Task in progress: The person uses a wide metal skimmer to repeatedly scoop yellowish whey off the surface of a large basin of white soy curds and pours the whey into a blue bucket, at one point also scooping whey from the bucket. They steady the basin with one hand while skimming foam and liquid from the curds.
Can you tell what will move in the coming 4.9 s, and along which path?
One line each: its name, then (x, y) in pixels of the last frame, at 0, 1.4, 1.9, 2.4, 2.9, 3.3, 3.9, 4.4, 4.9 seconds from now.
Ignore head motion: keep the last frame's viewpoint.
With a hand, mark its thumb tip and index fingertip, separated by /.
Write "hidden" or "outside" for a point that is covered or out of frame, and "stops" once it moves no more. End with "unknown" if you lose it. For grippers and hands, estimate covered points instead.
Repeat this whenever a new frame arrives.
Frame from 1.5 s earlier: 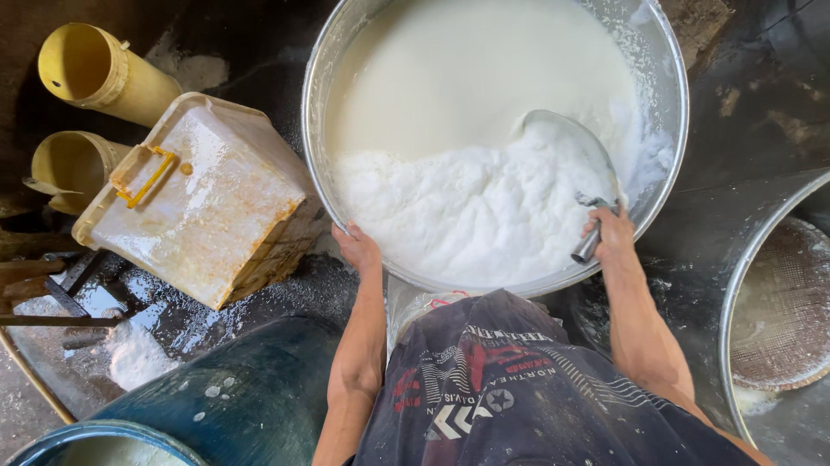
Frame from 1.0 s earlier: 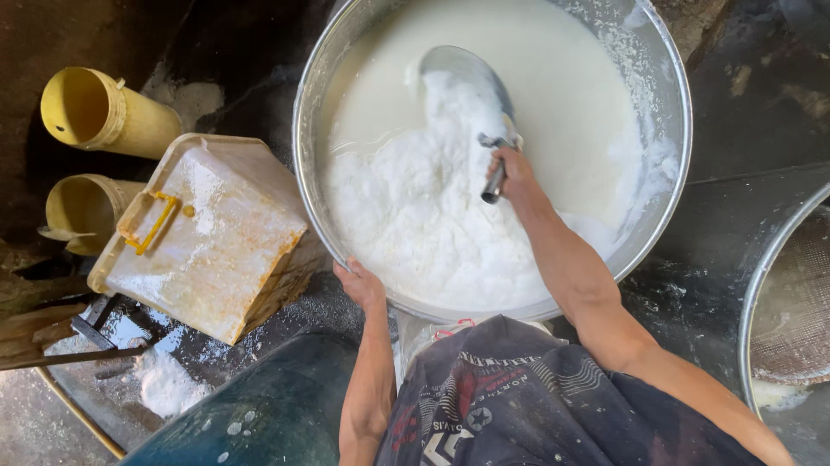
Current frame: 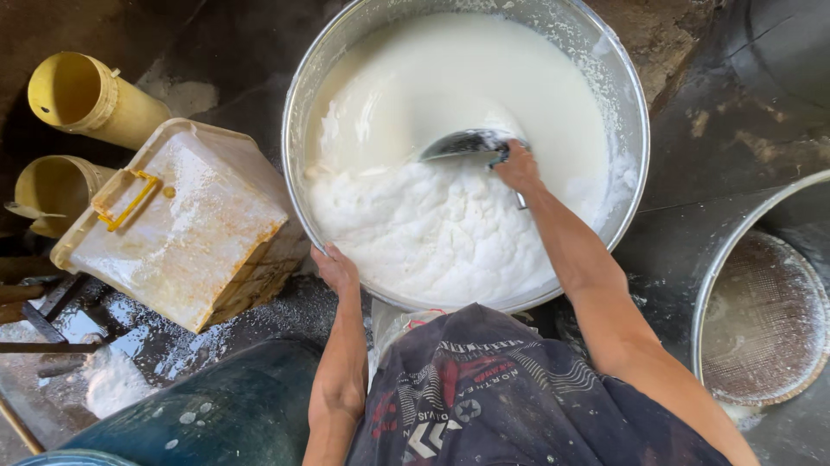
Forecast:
wide round metal skimmer with short handle: (469, 146) (400, 79) (400, 138) (489, 164) (527, 188) (470, 126) (372, 117) (458, 157) (535, 194)
right hand: (490, 162)/(505, 137) (427, 115)/(435, 103) (422, 146)/(428, 117) (510, 183)/(523, 159) (552, 236)/(560, 226) (487, 172)/(489, 176) (407, 133)/(414, 109) (477, 170)/(489, 145) (561, 229)/(570, 213)

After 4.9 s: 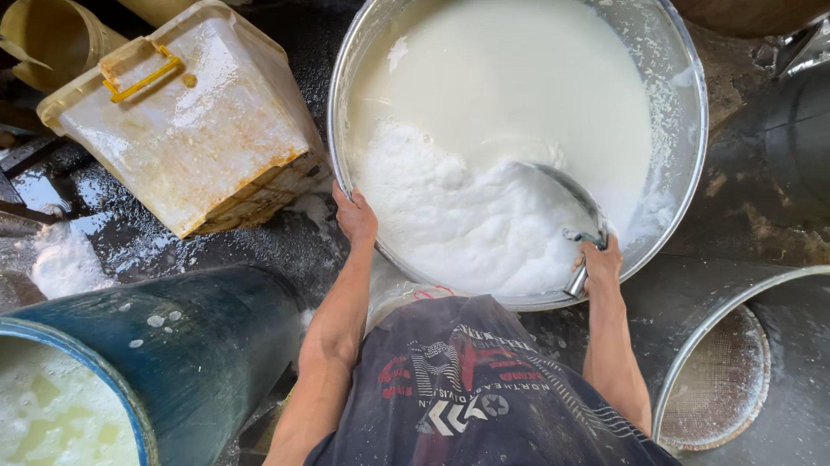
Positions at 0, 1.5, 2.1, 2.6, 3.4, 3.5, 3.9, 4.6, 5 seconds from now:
wide round metal skimmer with short handle: (565, 201) (428, 116) (499, 173) (373, 24) outside outside (46, 428) (39, 419) (92, 296)
left hand: (355, 186)/(329, 174) (356, 184)/(331, 173) (219, 214)/(186, 209) (109, 399)/(96, 418) (126, 455)/outside (119, 461)/outside outside outside outside
right hand: (580, 242)/(593, 229) (454, 130)/(465, 115) (528, 184)/(535, 161) (427, 117)/(429, 105) (49, 380)/(56, 373) (24, 383)/(20, 371) (117, 402)/(124, 397) (119, 360)/(122, 357) (194, 278)/(199, 279)

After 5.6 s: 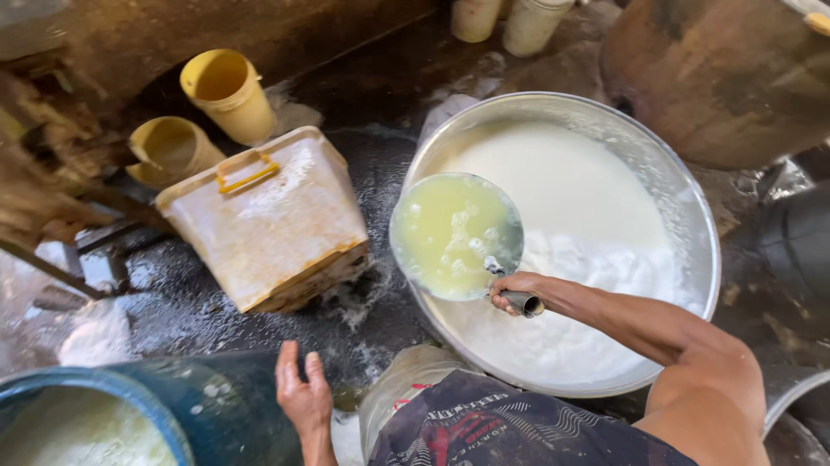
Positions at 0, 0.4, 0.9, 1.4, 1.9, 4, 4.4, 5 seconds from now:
wide round metal skimmer with short handle: (456, 237) (555, 219) (598, 184) (348, 111) outside (500, 223) (570, 200) (625, 258)
left hand: (311, 357)/(293, 347) (393, 338)/(378, 322) (315, 354)/(293, 343) outside outside unknown
right hand: (491, 294)/(494, 295) (547, 265)/(553, 270) (599, 234)/(609, 242) (351, 198)/(352, 191) (70, 448)/(79, 431) (520, 281)/(524, 281) (547, 245)/(552, 250) (590, 291)/(590, 295)

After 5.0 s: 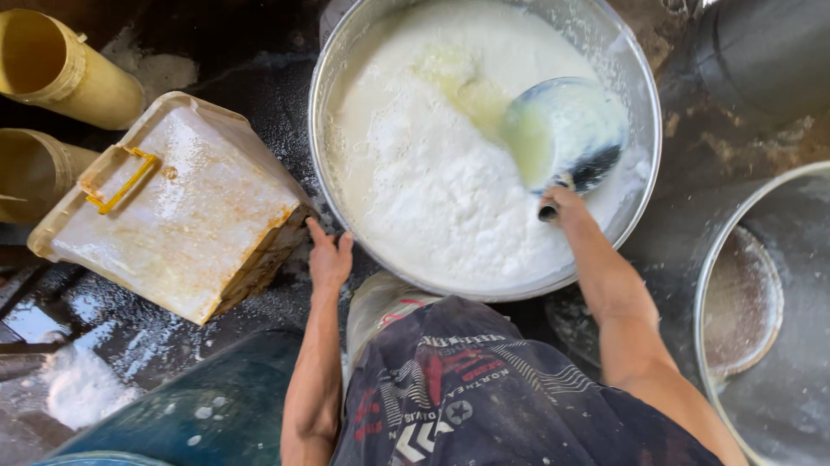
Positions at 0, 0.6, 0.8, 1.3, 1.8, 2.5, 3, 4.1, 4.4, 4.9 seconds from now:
wide round metal skimmer with short handle: (565, 137) (581, 127) (538, 103) (436, 38) (453, 100) (562, 169) (520, 134) (447, 123) (501, 148) (559, 183)
left hand: (349, 233)/(305, 216) (369, 245)/(326, 222) (365, 244)/(322, 222) (359, 246)/(316, 225) (364, 242)/(320, 219) stops
right hand: (538, 182)/(539, 186) (578, 168)/(586, 169) (544, 139)/(547, 142) (459, 58)/(467, 50) (471, 116)/(486, 89) (578, 210)/(589, 203) (518, 180)/(523, 187) (464, 137)/(481, 105) (514, 164)/(543, 139) (571, 233)/(585, 222)

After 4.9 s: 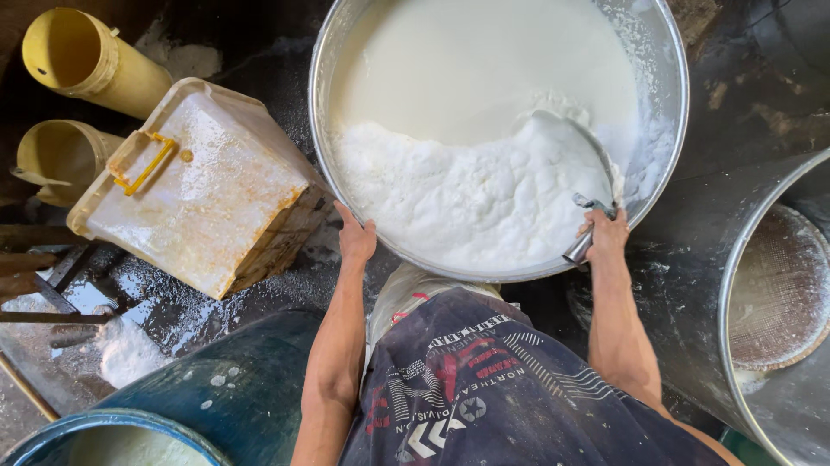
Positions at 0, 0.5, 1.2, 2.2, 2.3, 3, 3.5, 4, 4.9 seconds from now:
wide round metal skimmer with short handle: (577, 155) (517, 78) (403, 60) (568, 151) (571, 159) (501, 39) (405, 41) (475, 102) (544, 150)
right hand: (588, 209)/(605, 197) (519, 132)/(524, 140) (425, 74)/(443, 43) (582, 200)/(594, 186) (582, 213)/(596, 203) (505, 95)/(509, 106) (443, 65)/(446, 50) (495, 117)/(512, 85) (551, 203)/(557, 201)

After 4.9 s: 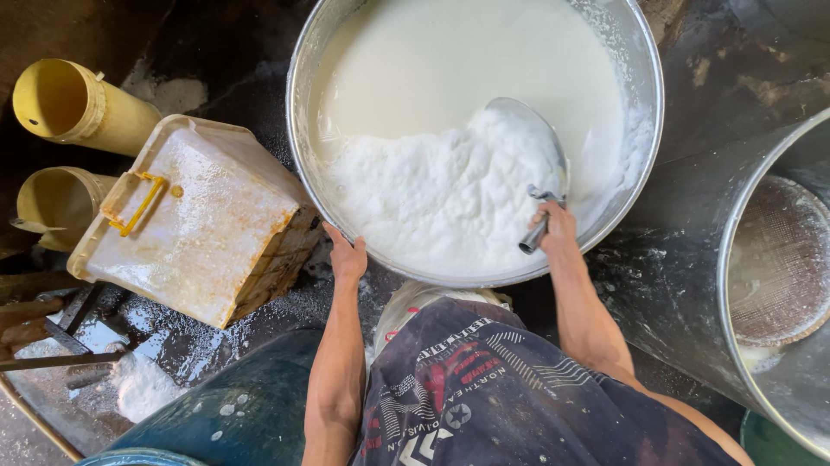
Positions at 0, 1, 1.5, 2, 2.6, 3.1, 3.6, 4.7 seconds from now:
wide round metal skimmer with short handle: (527, 149) (358, 101) (418, 149) (363, 92) (36, 416) outside outside (217, 325)
left hand: (363, 234)/(316, 215) (360, 230)/(317, 217) (318, 229)/(291, 224) outside outside outside outside outside
right hand: (540, 200)/(545, 198) (398, 110)/(398, 96) (442, 157)/(441, 135) (385, 124)/(394, 101) (182, 412)/(197, 405) outside outside (302, 312)/(311, 314)

